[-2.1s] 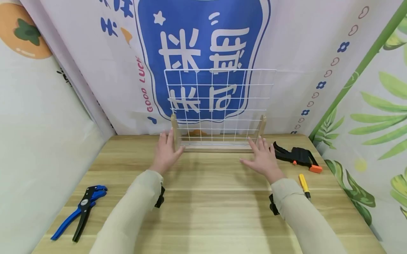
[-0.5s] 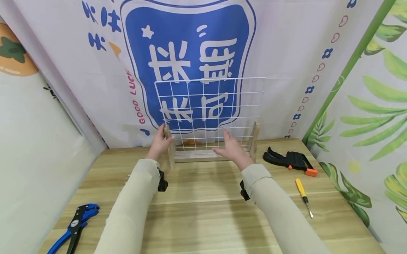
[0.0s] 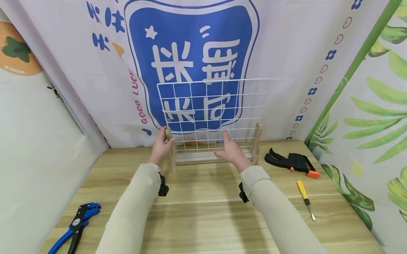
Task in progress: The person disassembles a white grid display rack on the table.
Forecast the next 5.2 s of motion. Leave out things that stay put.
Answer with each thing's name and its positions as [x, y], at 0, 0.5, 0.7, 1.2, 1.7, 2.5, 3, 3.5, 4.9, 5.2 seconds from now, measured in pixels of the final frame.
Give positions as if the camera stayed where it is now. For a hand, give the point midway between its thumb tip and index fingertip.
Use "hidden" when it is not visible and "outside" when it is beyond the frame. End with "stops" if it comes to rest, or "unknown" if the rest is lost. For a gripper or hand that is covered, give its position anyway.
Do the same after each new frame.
white wire grid panel: [214, 121] [215, 123] [216, 125] [217, 129] [217, 133] [217, 136] [217, 138] [218, 139] [219, 146] [219, 148]
wooden rack stand: [214, 158] [216, 161] [217, 163] [218, 167] [219, 170] [220, 174] [220, 176] [220, 176] [219, 186] [219, 188]
left hand: [166, 132] [166, 136] [166, 139] [166, 148] [167, 154] [166, 160] [165, 162] [165, 164] [165, 176] [166, 178]
right hand: [214, 140] [214, 141] [214, 141] [215, 143] [214, 144] [214, 146] [212, 146] [214, 145] [215, 156] [215, 157]

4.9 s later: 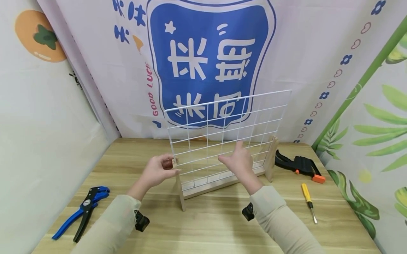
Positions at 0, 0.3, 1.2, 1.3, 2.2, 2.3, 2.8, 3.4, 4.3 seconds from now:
white wire grid panel: [228, 143] [228, 144] [227, 143] [227, 143] [228, 141] [228, 141] [228, 138] [227, 137] [227, 133]
right hand: [223, 151] [223, 152] [222, 152] [223, 152] [223, 151] [223, 151] [224, 148] [223, 146] [224, 143]

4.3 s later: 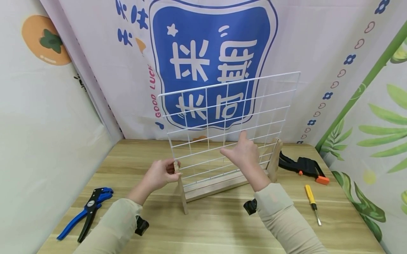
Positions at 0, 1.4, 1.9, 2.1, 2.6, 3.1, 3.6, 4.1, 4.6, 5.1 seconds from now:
white wire grid panel: [229, 134] [229, 128] [230, 125] [230, 125] [230, 123] [229, 122] [229, 120] [230, 119] stops
right hand: [226, 144] [227, 140] [227, 137] [227, 136] [227, 133] [227, 133] [226, 133] [227, 129] [227, 126] [227, 123]

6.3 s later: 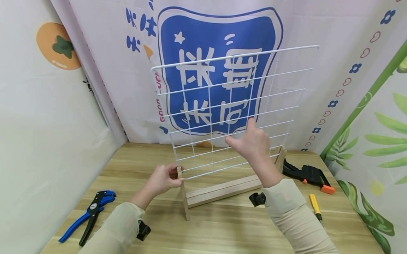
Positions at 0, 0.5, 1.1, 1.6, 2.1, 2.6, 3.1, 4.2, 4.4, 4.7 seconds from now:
white wire grid panel: [234, 118] [234, 117] [233, 115] [232, 113] [233, 109] [236, 106] [254, 110] [270, 145] [271, 147] [267, 150]
right hand: [231, 132] [231, 132] [230, 131] [230, 128] [232, 125] [236, 121] [248, 130] [264, 152] [264, 154] [261, 156]

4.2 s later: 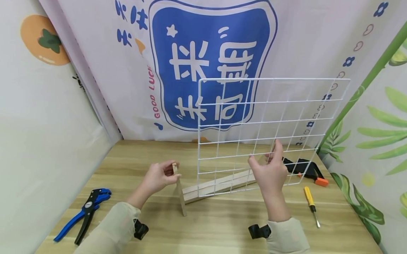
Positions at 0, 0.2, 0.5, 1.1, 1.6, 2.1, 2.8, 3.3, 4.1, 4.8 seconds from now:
white wire grid panel: [265, 140] [266, 143] [262, 145] [256, 151] [253, 154] [248, 156] [243, 158] [244, 163] [241, 169] [238, 170]
wooden rack stand: [226, 184] [224, 183] [220, 181] [210, 179] [198, 178] [185, 175] [172, 174] [166, 174] [162, 173] [160, 170]
left hand: [175, 172] [173, 170] [168, 168] [155, 165] [140, 165] [126, 168] [115, 178] [110, 183] [107, 186] [110, 187]
right hand: [258, 147] [259, 149] [255, 151] [252, 156] [250, 156] [245, 156] [240, 155] [238, 161] [235, 166] [231, 168]

